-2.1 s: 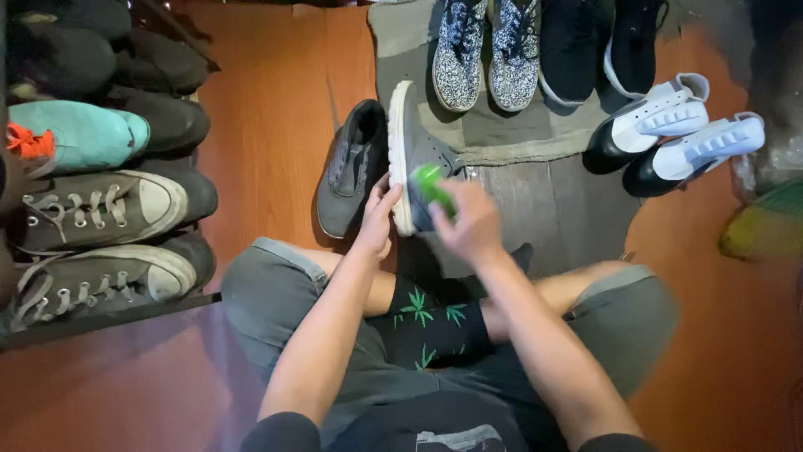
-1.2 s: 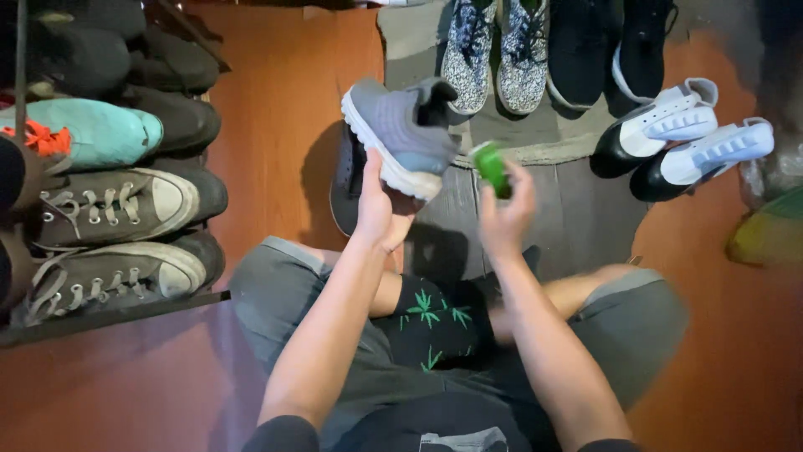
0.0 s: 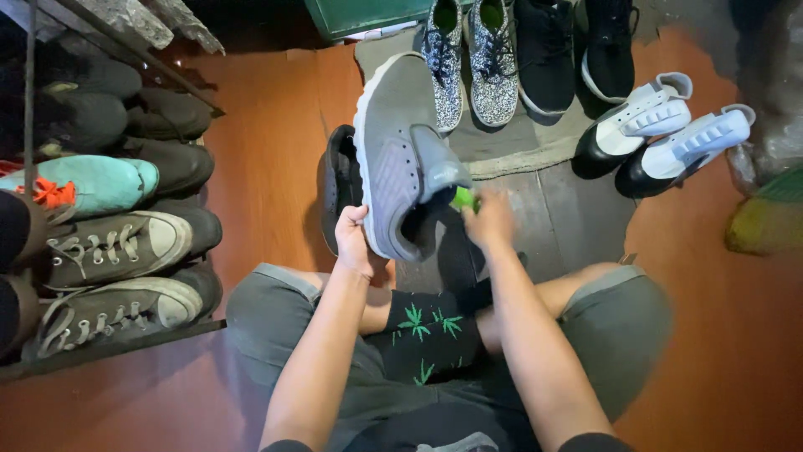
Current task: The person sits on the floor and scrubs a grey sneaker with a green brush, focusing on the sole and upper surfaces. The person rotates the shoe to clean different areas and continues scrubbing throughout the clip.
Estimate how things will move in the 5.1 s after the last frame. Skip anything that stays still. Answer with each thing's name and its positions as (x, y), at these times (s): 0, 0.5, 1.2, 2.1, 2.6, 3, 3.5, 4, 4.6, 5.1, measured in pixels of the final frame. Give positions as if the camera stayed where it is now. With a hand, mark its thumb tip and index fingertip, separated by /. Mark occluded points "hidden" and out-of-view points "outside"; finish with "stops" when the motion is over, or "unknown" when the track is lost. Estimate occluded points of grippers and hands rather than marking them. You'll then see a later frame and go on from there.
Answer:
grey sneaker with white sole: (404, 157) (414, 166) (418, 161) (417, 184) (414, 200) (418, 196) (440, 195) (451, 225) (450, 226) (448, 239)
green scrubbing brush: (463, 198) (464, 225) (464, 225) hidden hidden hidden hidden hidden hidden hidden
left hand: (366, 207)/(384, 197) (366, 215)/(390, 200) (370, 215)/(397, 185) (411, 255)/(417, 223) (417, 251)/(421, 235) (420, 249)/(416, 226) (417, 226)/(425, 218) (414, 233)/(431, 242) (408, 235)/(427, 241) (408, 249)/(422, 254)
right hand: (464, 209)/(475, 201) (480, 185)/(480, 169) (472, 218)/(488, 181) (489, 194)/(499, 185) (481, 202)/(490, 195) (485, 197)/(494, 192) (493, 193)/(505, 177) (526, 166)/(521, 173) (521, 171)/(513, 168) (495, 182)/(504, 198)

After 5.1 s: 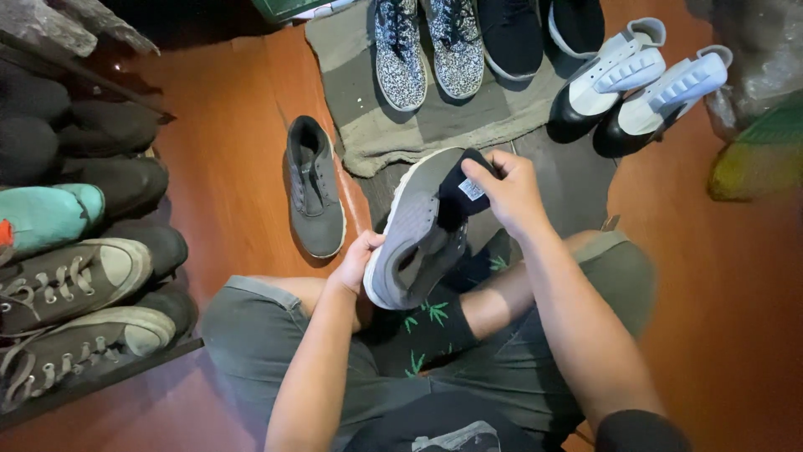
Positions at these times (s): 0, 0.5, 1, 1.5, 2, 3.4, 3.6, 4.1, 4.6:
grey sneaker with white sole: (423, 227) (423, 232) (421, 233) (421, 233) (420, 230) (386, 200) (382, 197) (369, 191) (308, 165)
left hand: (384, 242)/(400, 245) (388, 244)/(402, 249) (386, 246)/(403, 251) (384, 246)/(401, 250) (383, 246)/(402, 247) (359, 228)/(380, 222) (359, 223)/(380, 218) (355, 221)/(369, 214) (335, 200)/(312, 176)
right hand: (464, 163)/(474, 179) (471, 160)/(479, 180) (469, 160)/(476, 180) (467, 156)/(470, 174) (472, 154)/(467, 169) (393, 231)/(404, 232) (392, 226)/(400, 207) (419, 193)/(417, 183) (439, 213)/(450, 194)

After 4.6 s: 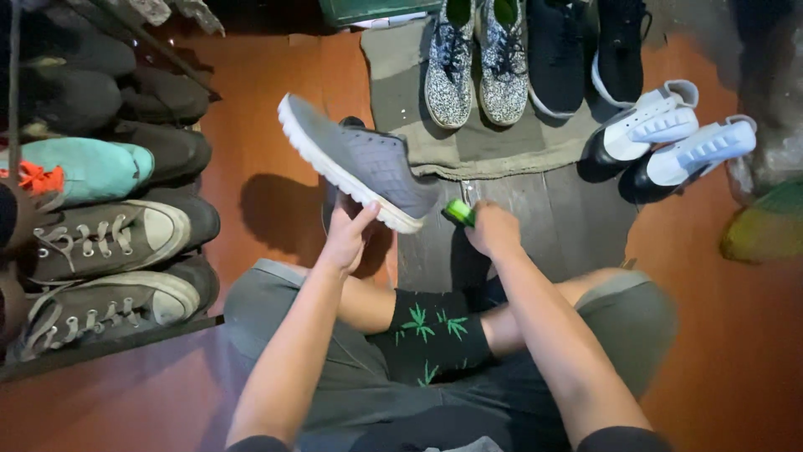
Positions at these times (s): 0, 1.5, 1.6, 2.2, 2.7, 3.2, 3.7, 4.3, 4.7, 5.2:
grey sneaker with white sole: (358, 164) (361, 181) (358, 178) (354, 179) (352, 178) (360, 181) (354, 177) (364, 181) (381, 182) (390, 180)
green scrubbing brush: (459, 213) (451, 191) (467, 193) (481, 189) (470, 190) (474, 185) (474, 185) (489, 182) hidden hidden
left hand: (379, 201)/(358, 176) (375, 197)/(362, 188) (369, 195)/(361, 184) (389, 201)/(354, 181) (384, 197)/(354, 177) (382, 198)/(360, 185) (374, 198)/(359, 182) (371, 210)/(363, 192) (391, 223)/(380, 196) (400, 232)/(389, 202)
right hand: (466, 231)/(478, 214) (451, 207)/(460, 186) (463, 212)/(480, 197) (472, 205)/(486, 193) (464, 209)/(475, 198) (469, 204)/(483, 191) (469, 205)/(481, 190) (479, 198)/(489, 191) (462, 211)/(469, 203) (424, 237)/(452, 173)

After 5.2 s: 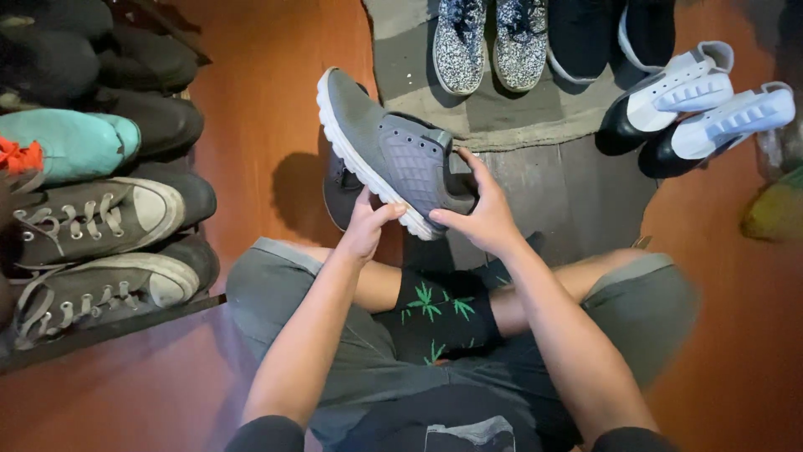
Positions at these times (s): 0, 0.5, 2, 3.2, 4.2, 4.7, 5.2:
grey sneaker with white sole: (393, 153) (379, 155) (403, 172) (414, 187) (399, 138) (411, 149) (423, 152)
green scrubbing brush: hidden hidden hidden hidden (460, 194) (534, 149) (488, 125)
left hand: (403, 209)/(392, 176) (394, 204)/(383, 184) (300, 161)/(285, 137) (353, 171)/(306, 154) (324, 163)/(330, 165) (376, 184)/(358, 175) (394, 197)/(377, 179)
right hand: (429, 215)/(460, 146) (430, 227)/(462, 154) (478, 177)/(491, 142) (477, 178)/(491, 149) (460, 187)/(481, 170) (518, 165)/(535, 161) (478, 147)/(495, 120)

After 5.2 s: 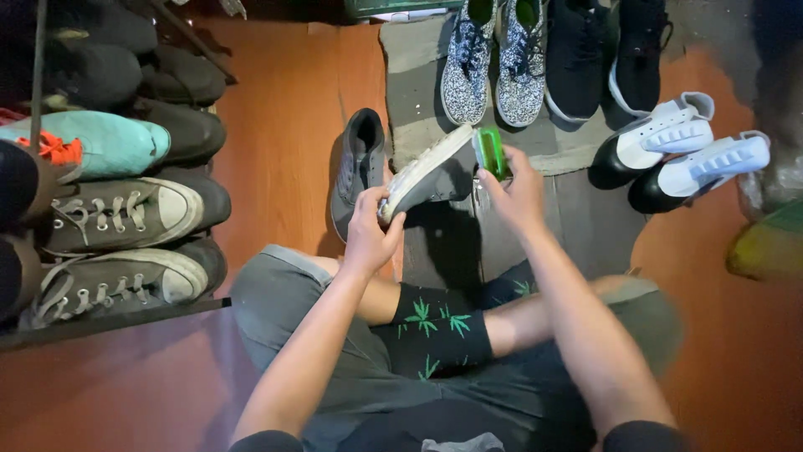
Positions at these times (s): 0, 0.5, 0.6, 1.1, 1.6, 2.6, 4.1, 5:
grey sneaker with white sole: (430, 173) (431, 171) (431, 172) (429, 176) (425, 199) (438, 182) (448, 187) (452, 204)
green scrubbing brush: (491, 153) (437, 179) (467, 163) (448, 175) (467, 172) (556, 156) (540, 144) (523, 166)
left hand: (401, 214)/(386, 196) (400, 217)/(388, 200) (399, 217)/(388, 199) (393, 214)/(384, 198) (401, 215)/(383, 188) (376, 192)/(380, 191) (382, 194)/(391, 193) (401, 210)/(390, 186)
right hand: (481, 172)/(498, 149) (439, 196)/(446, 168) (463, 184)/(474, 158) (452, 193)/(458, 165) (463, 191)/(477, 168) (548, 166)/(552, 170) (532, 157)/(531, 155) (502, 167)/(518, 174)

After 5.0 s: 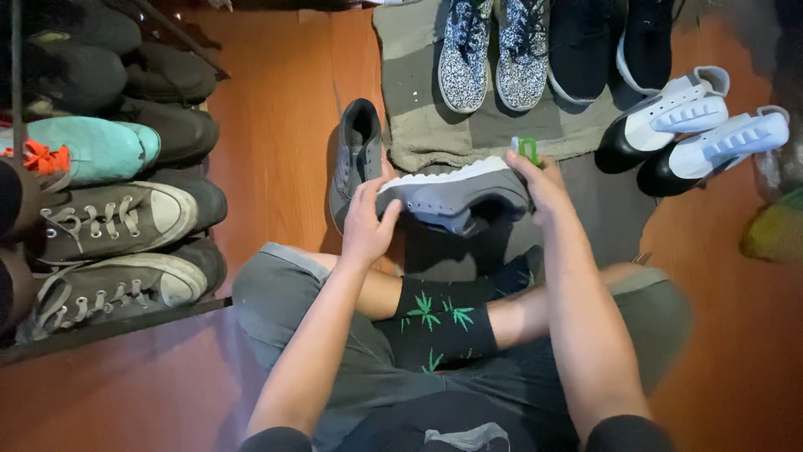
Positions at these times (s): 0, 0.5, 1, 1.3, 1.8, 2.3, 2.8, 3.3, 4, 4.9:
grey sneaker with white sole: (452, 195) (451, 200) (430, 165) (455, 166) (467, 185) (465, 207) (463, 217) (466, 224) (462, 212) (466, 181)
green scrubbing brush: (526, 152) (514, 173) (535, 193) (535, 193) (535, 193) (535, 193) (535, 193) (535, 193) (535, 193) hidden
left hand: (399, 203)/(387, 179) (422, 240)/(395, 194) (394, 215)/(367, 182) (402, 219)/(389, 188) (446, 223)/(421, 184) (464, 196)/(452, 164) (464, 204)/(446, 166) (467, 215)/(447, 173) (456, 192)/(438, 162) (443, 211)/(420, 168)
right hand: (503, 154)/(521, 160) (516, 177)/(524, 184) (487, 167)/(474, 170) (513, 153)/(508, 186) (487, 160)/(484, 175) (484, 172)/(475, 172) (479, 178)/(469, 170) (463, 194)/(469, 174) (454, 210)/(458, 187) (489, 187)/(486, 156)

